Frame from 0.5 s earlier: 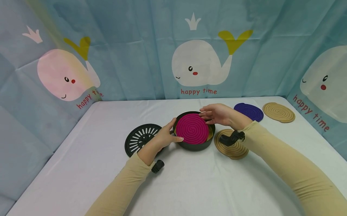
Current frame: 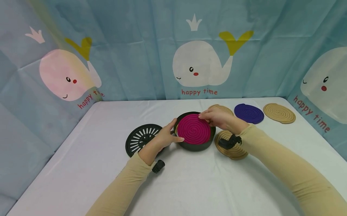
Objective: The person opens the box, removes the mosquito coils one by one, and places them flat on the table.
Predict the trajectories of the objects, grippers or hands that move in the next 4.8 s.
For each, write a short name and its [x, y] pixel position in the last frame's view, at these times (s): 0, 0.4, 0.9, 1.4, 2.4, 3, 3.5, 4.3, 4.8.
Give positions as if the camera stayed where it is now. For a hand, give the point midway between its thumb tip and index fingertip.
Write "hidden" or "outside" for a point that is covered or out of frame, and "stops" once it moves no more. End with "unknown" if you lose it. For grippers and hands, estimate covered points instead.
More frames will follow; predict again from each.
magenta mosquito coil: [194, 129] [194, 129] [192, 129] [191, 128] [216, 118] [229, 123] [239, 125] [254, 128] [261, 132]
right hand: [195, 119] [196, 120] [194, 126] [192, 125] [220, 111] [232, 115] [243, 117] [258, 121] [264, 122]

